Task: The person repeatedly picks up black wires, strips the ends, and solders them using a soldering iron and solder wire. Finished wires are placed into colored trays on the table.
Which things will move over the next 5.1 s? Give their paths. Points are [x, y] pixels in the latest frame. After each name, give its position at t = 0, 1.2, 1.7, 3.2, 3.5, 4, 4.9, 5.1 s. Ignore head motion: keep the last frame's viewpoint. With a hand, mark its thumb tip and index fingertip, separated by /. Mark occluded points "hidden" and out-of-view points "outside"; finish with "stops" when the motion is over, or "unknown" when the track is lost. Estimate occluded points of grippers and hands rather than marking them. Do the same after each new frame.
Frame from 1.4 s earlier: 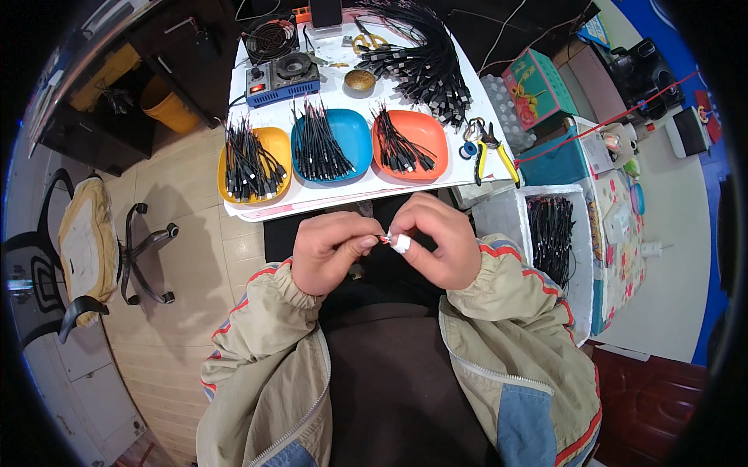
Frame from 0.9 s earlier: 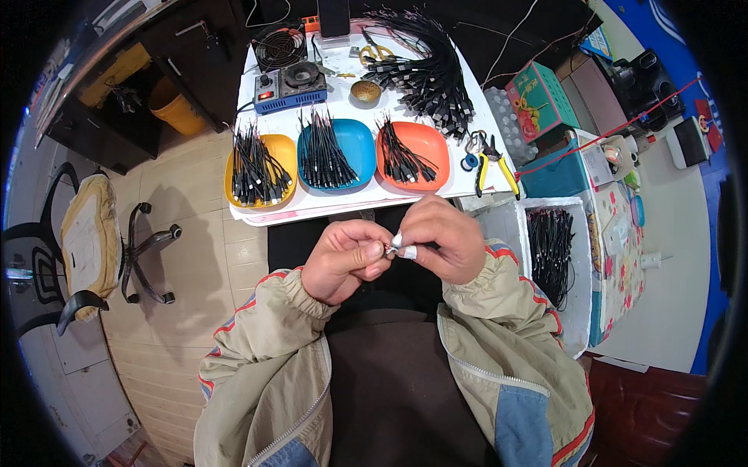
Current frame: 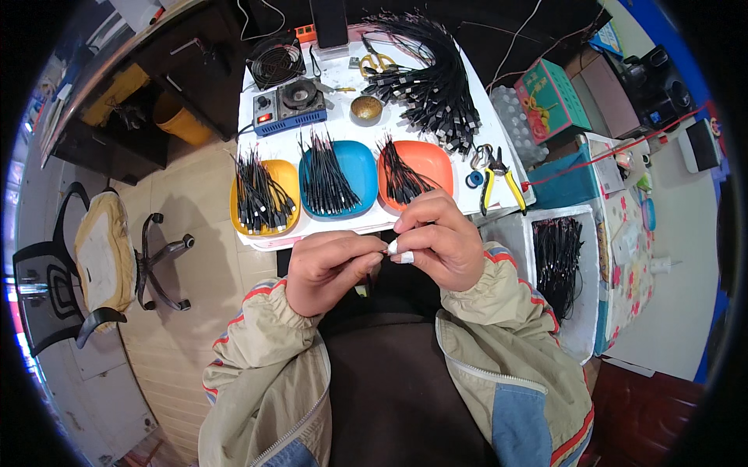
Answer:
black multi-head cable bundle: [381, 255] [366, 117] [333, 103] [292, 96] [295, 96] [415, 215] [677, 281] [667, 272]
left hand: [375, 257]/[380, 250] [362, 115]/[361, 114] [336, 106]/[331, 102] [288, 101]/[287, 100] [296, 97]/[296, 94] [419, 177]/[423, 157] [278, 196]/[278, 188] [240, 173]/[235, 175]
right hand: [401, 255]/[399, 247] [409, 193]/[404, 192] [401, 216]/[396, 208] [382, 244]/[379, 239] [391, 236]/[386, 232] [415, 238]/[400, 239] [667, 280]/[664, 276] [661, 286]/[657, 282]

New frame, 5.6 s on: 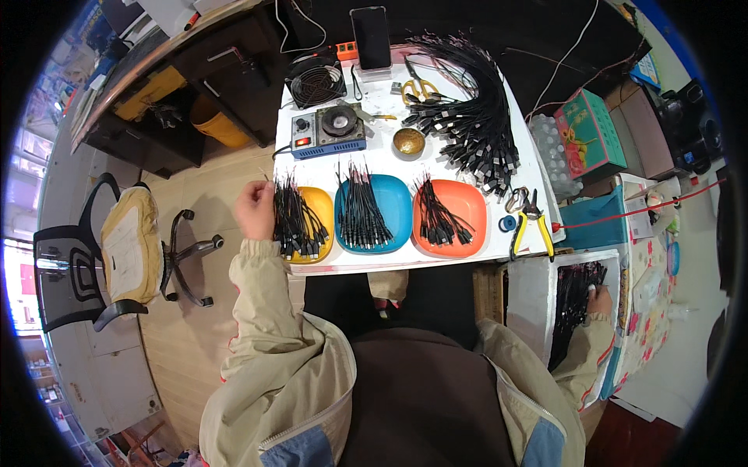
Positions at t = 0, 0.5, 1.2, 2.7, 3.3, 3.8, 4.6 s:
short black connector cable: [269, 187] [291, 247] [332, 255] [373, 289] [392, 282] [388, 247] [374, 263]
short black connector cable: hidden hidden [355, 249] [380, 278] [397, 276] [388, 247] [374, 267]
short black connector cable: hidden hidden hidden hidden hidden [426, 199] [425, 221]
left hand: [270, 183]/[268, 186] [279, 212]/[287, 207] [321, 225]/[334, 225] [371, 267]/[379, 276] [393, 280]/[402, 273] [386, 248]/[395, 245] [374, 232]/[385, 227]
right hand: [591, 286]/[595, 288] [383, 191]/[385, 190] [359, 239]/[360, 233] [390, 264]/[389, 252] [400, 258]/[385, 250] [429, 207]/[434, 201] [429, 216]/[436, 210]

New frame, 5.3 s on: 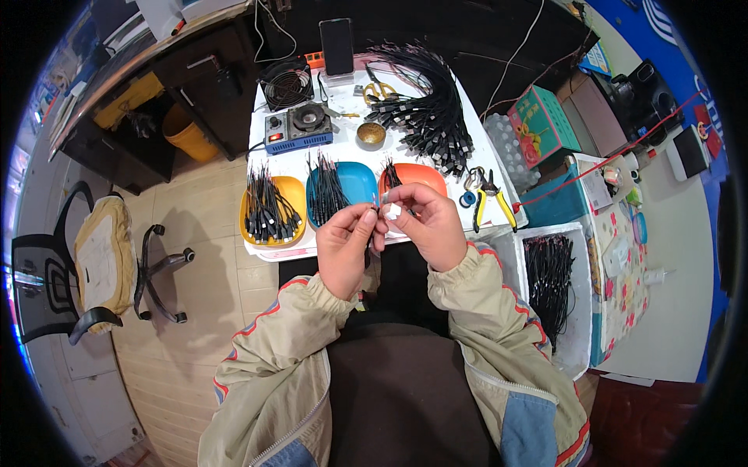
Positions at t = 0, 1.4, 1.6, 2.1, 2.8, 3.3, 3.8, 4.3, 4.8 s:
short black connector cable: [368, 243] [373, 238] [381, 240] [378, 223] [375, 213] [350, 228] [360, 240] [375, 226] [386, 237]
short black connector cable: [381, 216] [380, 227] [386, 232] hidden hidden hidden hidden hidden hidden
long black USB cable: hidden hidden hidden hidden [404, 193] [351, 264] [373, 228] [381, 221] hidden
left hand: [369, 213]/[379, 208] [373, 223]/[385, 226] [379, 232]/[390, 232] [374, 222]/[384, 222] [381, 185]/[390, 192] [358, 208]/[369, 204] [361, 227]/[371, 225] [370, 219]/[376, 214] [382, 239]/[394, 237]
right hand: [389, 212]/[388, 200] [394, 214]/[388, 209] [396, 217]/[387, 213] [420, 145]/[418, 149] [386, 242]/[389, 240] [369, 261]/[369, 257] [388, 215]/[388, 207] [395, 215]/[392, 215] [400, 227]/[392, 221]

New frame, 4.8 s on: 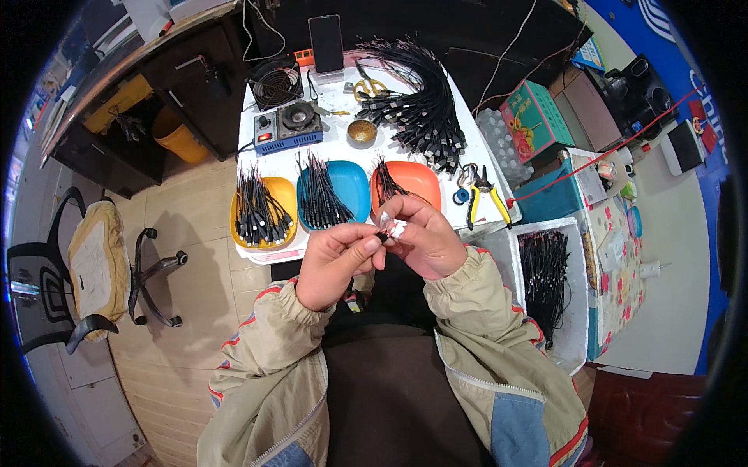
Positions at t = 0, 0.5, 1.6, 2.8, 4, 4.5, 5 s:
short black connector cable: [379, 238] [377, 245] [377, 245] [379, 261] [376, 264] [371, 272] [364, 268]
left hand: [374, 240]/[387, 238] [373, 246]/[386, 246] [375, 246]/[382, 253] [369, 273]/[379, 257] [371, 269]/[372, 261] [364, 271]/[371, 268] [351, 265]/[368, 267]
right hand: [393, 228]/[384, 222] [385, 232]/[376, 224] [382, 228]/[383, 236] [392, 260]/[389, 261] [389, 267]/[392, 259] [392, 273]/[388, 263] [391, 272]/[389, 253]

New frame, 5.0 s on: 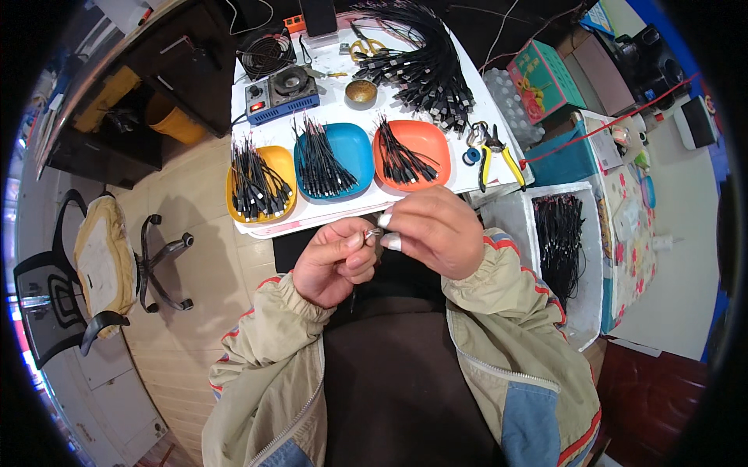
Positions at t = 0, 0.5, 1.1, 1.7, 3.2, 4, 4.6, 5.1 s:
short black connector cable: [368, 237] [382, 239] [378, 243] [380, 242] [357, 105] [352, 102] [287, 86] [283, 83]
left hand: [354, 235]/[372, 236] [372, 239]/[376, 234] [372, 247]/[378, 240] [369, 238]/[385, 242] [356, 105]/[356, 100] [351, 99]/[346, 99] [285, 89]/[286, 84] [276, 90]/[277, 89]
right hand: [397, 241]/[395, 220] [394, 231]/[385, 233] [392, 245]/[390, 236] [388, 241]/[392, 227] [426, 162]/[415, 166] [406, 178]/[399, 181] [402, 196]/[392, 192] [401, 193]/[390, 188]

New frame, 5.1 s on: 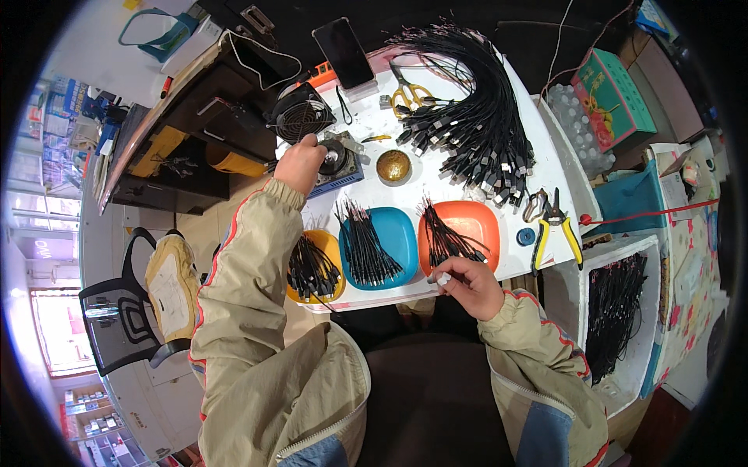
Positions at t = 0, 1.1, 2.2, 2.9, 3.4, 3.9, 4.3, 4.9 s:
short black connector cable: [324, 149] [339, 191] [629, 311] hidden hidden hidden hidden hidden
short black connector cable: hidden hidden hidden [294, 251] [268, 265] [353, 313] [364, 317] [376, 318]
short black connector cable: hidden hidden hidden hidden [380, 242] [373, 309] [376, 313] [381, 313]
left hand: [318, 159]/[319, 157] [334, 196]/[334, 187] [330, 282]/[334, 273] [297, 250]/[292, 256] [252, 259]/[256, 256] [339, 282]/[352, 276] [362, 291]/[372, 284] [370, 300]/[382, 301]
right hand: [445, 283]/[434, 278] [424, 291]/[411, 281] [631, 299]/[636, 304] [388, 236]/[397, 233] [383, 244]/[391, 241] [375, 309]/[378, 303] [387, 305]/[389, 297] [388, 299]/[389, 293]

